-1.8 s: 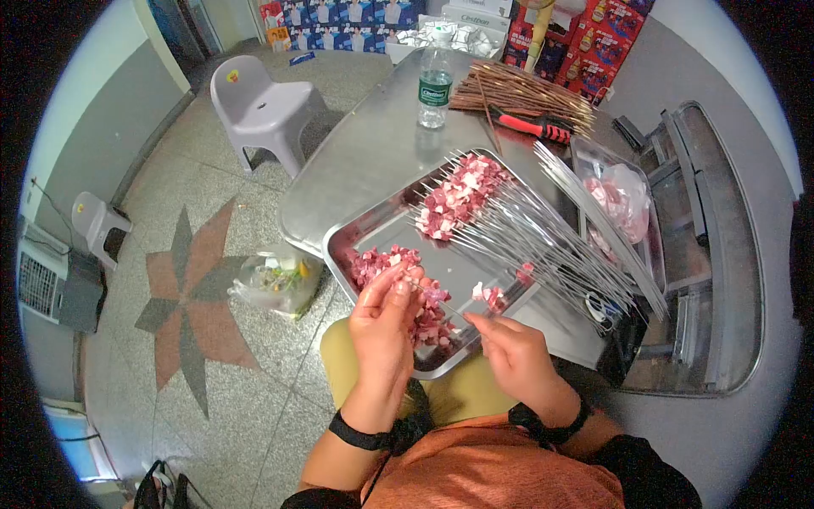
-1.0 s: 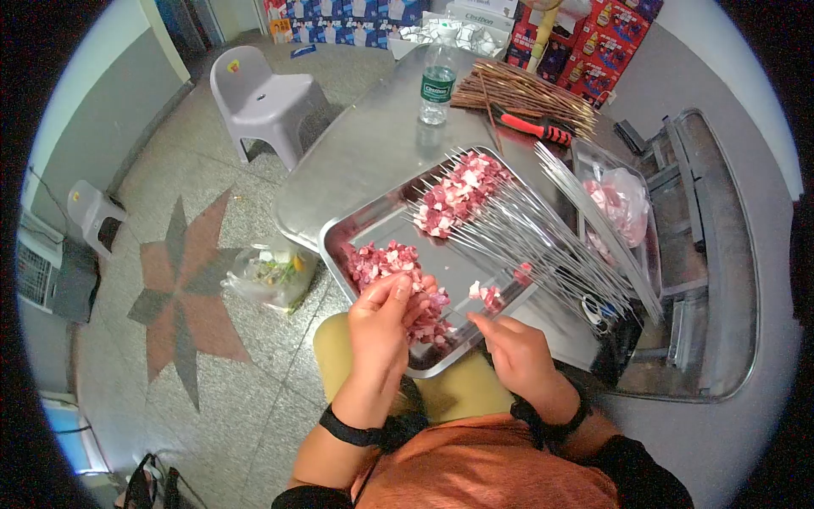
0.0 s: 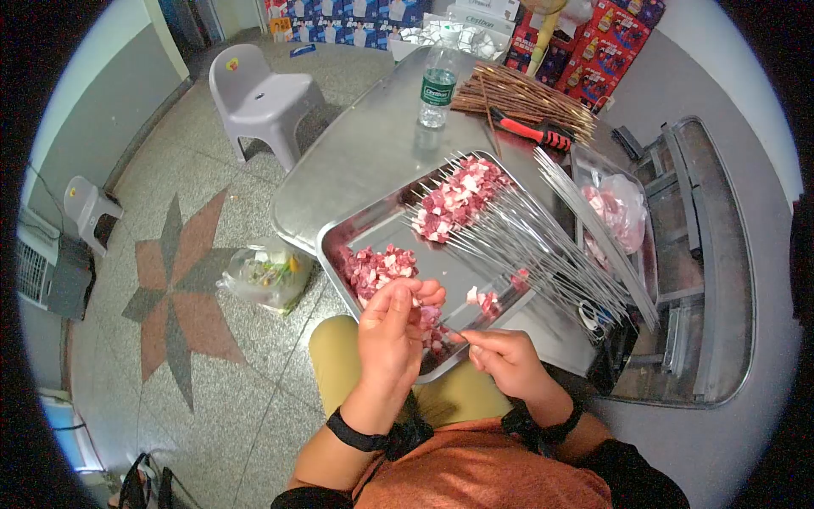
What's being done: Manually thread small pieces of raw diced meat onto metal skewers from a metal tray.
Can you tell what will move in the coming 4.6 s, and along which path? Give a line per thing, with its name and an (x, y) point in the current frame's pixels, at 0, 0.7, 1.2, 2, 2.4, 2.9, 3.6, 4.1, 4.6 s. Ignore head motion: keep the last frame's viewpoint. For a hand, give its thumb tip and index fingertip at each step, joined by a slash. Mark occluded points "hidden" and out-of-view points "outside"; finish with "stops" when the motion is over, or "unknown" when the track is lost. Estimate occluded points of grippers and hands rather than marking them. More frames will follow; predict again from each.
metal skewer: (466, 336) (504, 314) (529, 312) (535, 312) (513, 314) (509, 309) (494, 322) (476, 331) (467, 331)
pink meat cube: (427, 313) (474, 295) (501, 290) (509, 289) (485, 291) (481, 293) (464, 307) (443, 320) (433, 320)
white fatty meat piece: hidden hidden hidden hidden hidden hidden (408, 281) (374, 288) (397, 298)
left hand: (398, 284)/(415, 281) (394, 286)/(393, 270) (444, 307)/(452, 294) (440, 295)/(440, 288) (395, 301)/(399, 288) (425, 314)/(433, 303) (407, 278)/(417, 272) (380, 286)/(381, 275) (389, 292)/(387, 283)
right hand: (474, 343)/(454, 331) (508, 331)/(495, 318) (539, 317)/(531, 308) (545, 317)/(536, 310) (522, 321)/(512, 315) (518, 320)/(506, 307) (507, 333)/(494, 316) (489, 342)/(477, 326) (482, 341)/(469, 324)

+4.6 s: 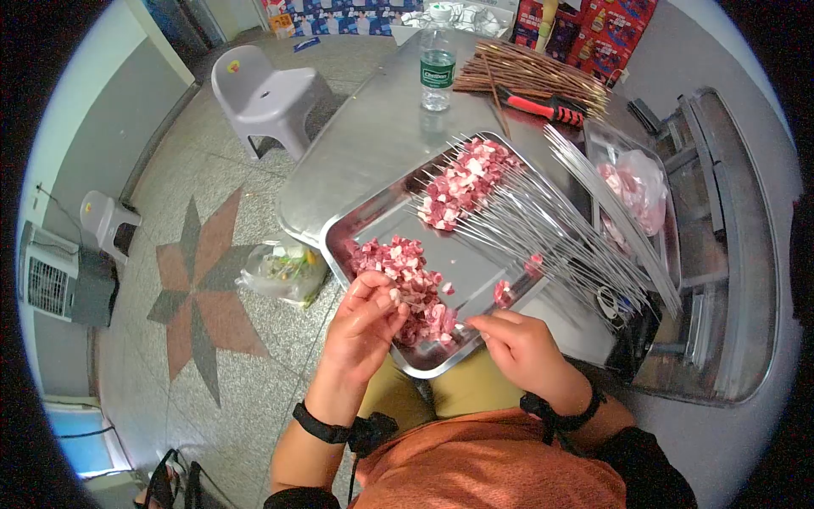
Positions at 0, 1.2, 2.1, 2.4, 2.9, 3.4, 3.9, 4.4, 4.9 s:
metal skewer: (471, 326) (479, 328) (479, 328) (482, 323) (489, 318) (491, 318) (498, 318) (505, 316) (501, 308)
pink meat cube: (435, 314) (445, 317) (445, 316) (446, 310) (453, 306) (458, 306) (462, 309) (469, 311) (468, 301)
white fatty meat piece: (393, 295) (390, 294) (401, 295) (404, 292) (401, 282) (410, 289) (416, 297) (428, 299) (427, 287)
left hand: (385, 289)/(382, 280) (393, 297)/(389, 284) (397, 300)/(391, 298) (404, 298)/(401, 297) (395, 289)/(392, 277) (399, 289)/(402, 279) (408, 293)/(414, 286) (425, 304)/(430, 294) (429, 311)/(436, 284)
right hand: (487, 336)/(473, 319) (496, 347)/(481, 321) (499, 351)/(483, 323) (502, 342)/(483, 318) (514, 337)/(493, 313) (515, 335)/(494, 311) (521, 331)/(502, 311) (528, 329)/(510, 312) (514, 321)/(500, 307)

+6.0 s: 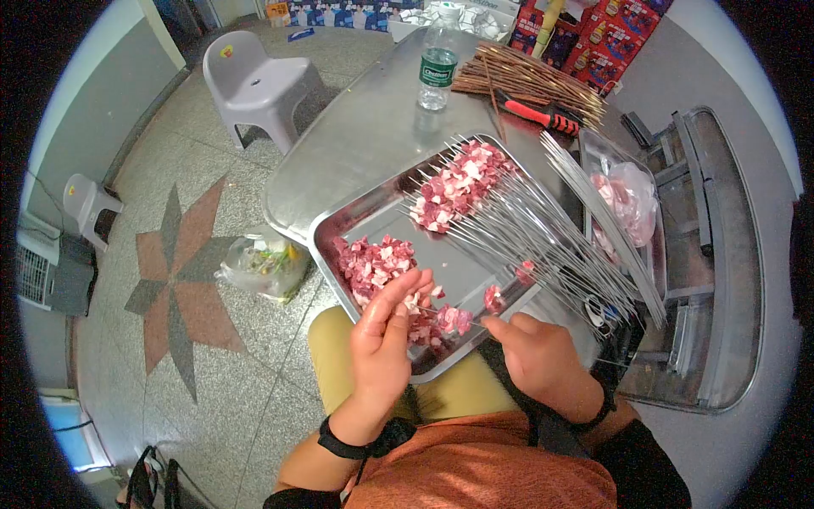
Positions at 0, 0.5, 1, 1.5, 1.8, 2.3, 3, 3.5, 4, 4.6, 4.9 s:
metal skewer: (486, 326) (474, 327) (473, 332) (467, 334) (467, 338) (460, 347) (453, 361) (462, 350) (477, 335) (487, 331) (492, 331)
pink meat cube: (449, 318) (442, 314) (438, 319) (433, 326) (433, 332) (433, 335) (423, 344) (431, 332) (443, 326) (456, 321) (459, 321)
white fatty meat piece: (413, 300) (402, 291) (404, 294) (403, 301) (402, 305) (399, 313) (399, 309) (400, 307) (402, 311) (417, 310) (413, 311)
left hand: (406, 300)/(413, 268) (372, 285)/(388, 253) (390, 288)/(386, 255) (379, 283)/(413, 274) (382, 282)/(409, 313) (385, 292)/(430, 284) (372, 308)/(408, 330) (406, 320)/(392, 262) (397, 312)/(400, 294) (408, 305)/(412, 296) (404, 300)/(407, 298)
right hand: (507, 343)/(486, 321) (489, 339)/(475, 320) (485, 347)/(470, 324) (482, 352)/(467, 329) (489, 352)/(468, 332) (472, 359)/(459, 340) (456, 369)/(446, 354) (463, 358)/(450, 351) (490, 352)/(481, 330) (500, 345)/(492, 327) (504, 346)/(494, 326)

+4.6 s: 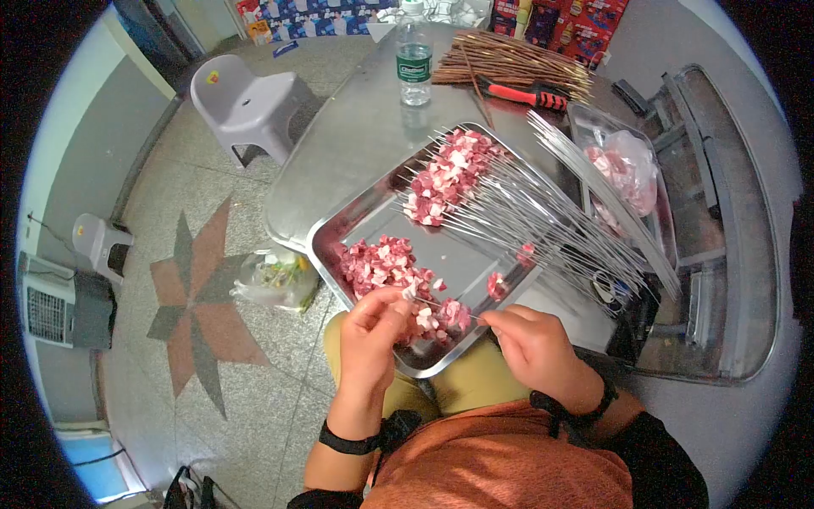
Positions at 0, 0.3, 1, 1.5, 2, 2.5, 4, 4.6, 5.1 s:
metal skewer: (483, 319) (489, 319) (550, 294) (571, 284) (554, 298) (522, 303) (511, 305) (507, 311) (493, 308)
pink meat cube: (452, 312) (454, 312) (525, 274) (550, 266) (530, 285) (497, 295) (483, 294) (480, 301) (462, 298)
white fatty meat piece: (416, 305) (412, 307) (441, 316) (459, 321) stops
left hand: (402, 301)/(404, 291) (397, 297)/(401, 294) (440, 315)/(449, 299) (417, 273)/(428, 263) (331, 249)/(338, 237) (389, 277)/(400, 262) (385, 264)/(384, 259) (357, 295)/(358, 278) (374, 268)/(387, 261)
right hand: (499, 332)/(488, 315) (503, 333)/(490, 314) (559, 305)/(548, 292) (580, 292)/(570, 280) (567, 305)/(556, 294) (537, 312)/(523, 299) (523, 311)/(512, 302) (519, 317)/(508, 307) (505, 317)/(494, 304)

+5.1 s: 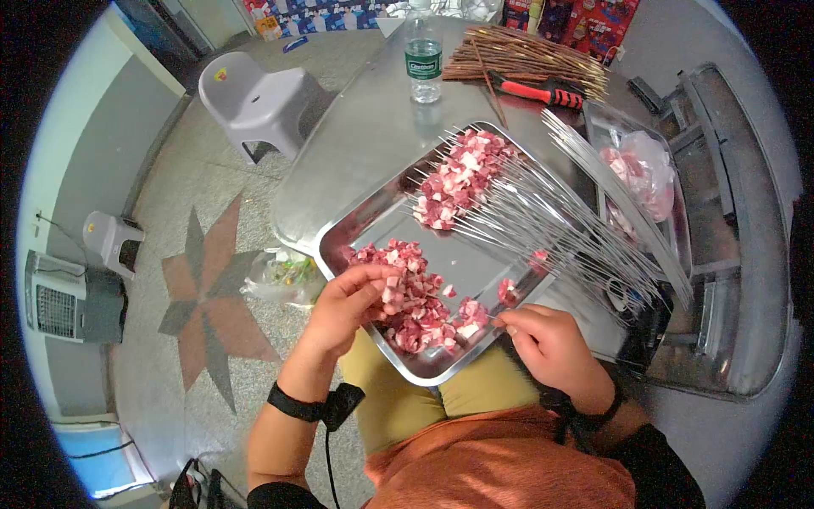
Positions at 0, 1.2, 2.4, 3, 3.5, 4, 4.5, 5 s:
metal skewer: (502, 321) (487, 323) (471, 324) (454, 326) (454, 327) (460, 321) (465, 329) (489, 304)
pink meat cube: (471, 309) (458, 313) (443, 312) hidden hidden hidden hidden hidden
red marbled meat cube: (393, 291) (407, 288) (401, 283) (406, 301) (405, 300) (421, 304) (393, 291) (413, 268)
left hand: (381, 277)/(395, 269) (381, 271)/(403, 269) (385, 265)/(411, 253) (374, 276)/(402, 282) (371, 284)/(405, 271) (398, 284)/(417, 274) (401, 284)/(414, 265) (369, 271)/(389, 254)
right hand: (514, 330)/(503, 316) (497, 335)/(484, 315) (483, 334)/(471, 318) (470, 342)/(453, 315) (469, 337)/(454, 315) (466, 326)/(457, 309) (474, 340)/(463, 322) (496, 319)/(486, 305)

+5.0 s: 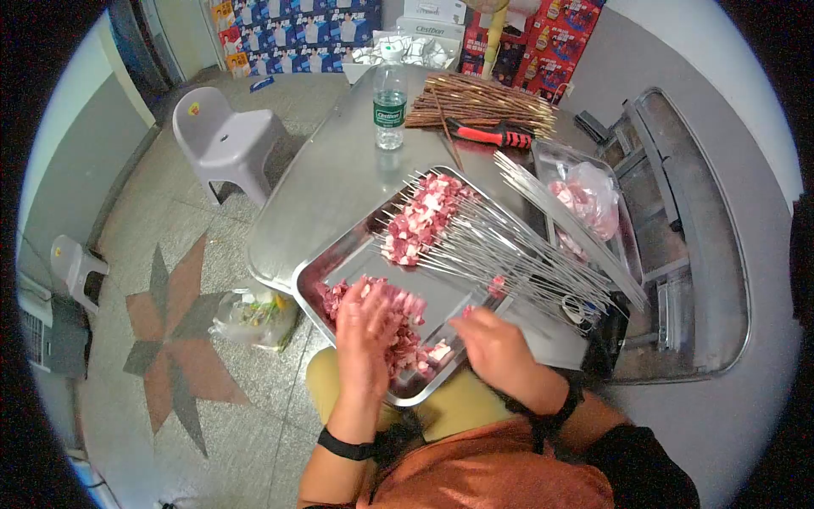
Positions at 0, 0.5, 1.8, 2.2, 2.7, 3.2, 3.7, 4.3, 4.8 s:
metal skewer: (458, 323) (459, 257) hidden hidden hidden hidden hidden hidden hidden
metal skewer: hidden hidden hidden (568, 219) (589, 198) (443, 337) (450, 336) (433, 331) (436, 331)
red marbled meat cube: (388, 296) (386, 253) hidden hidden hidden hidden hidden hidden hidden
left hand: (351, 299)/(366, 285) (325, 320)/(332, 308) (344, 356)/(350, 343) (343, 361)/(350, 350) (319, 337)/(318, 327) (358, 331)/(359, 320) (360, 331)/(359, 316) (351, 309)/(352, 295) (359, 315)/(361, 299)
right hand: (465, 336)/(455, 324) (455, 260)/(461, 260) (565, 200)/(562, 198) (569, 213)/(566, 203) (594, 177)/(576, 157) (456, 350)/(433, 329) (467, 347)/(445, 330) (454, 347)/(433, 325) (458, 342)/(435, 325)

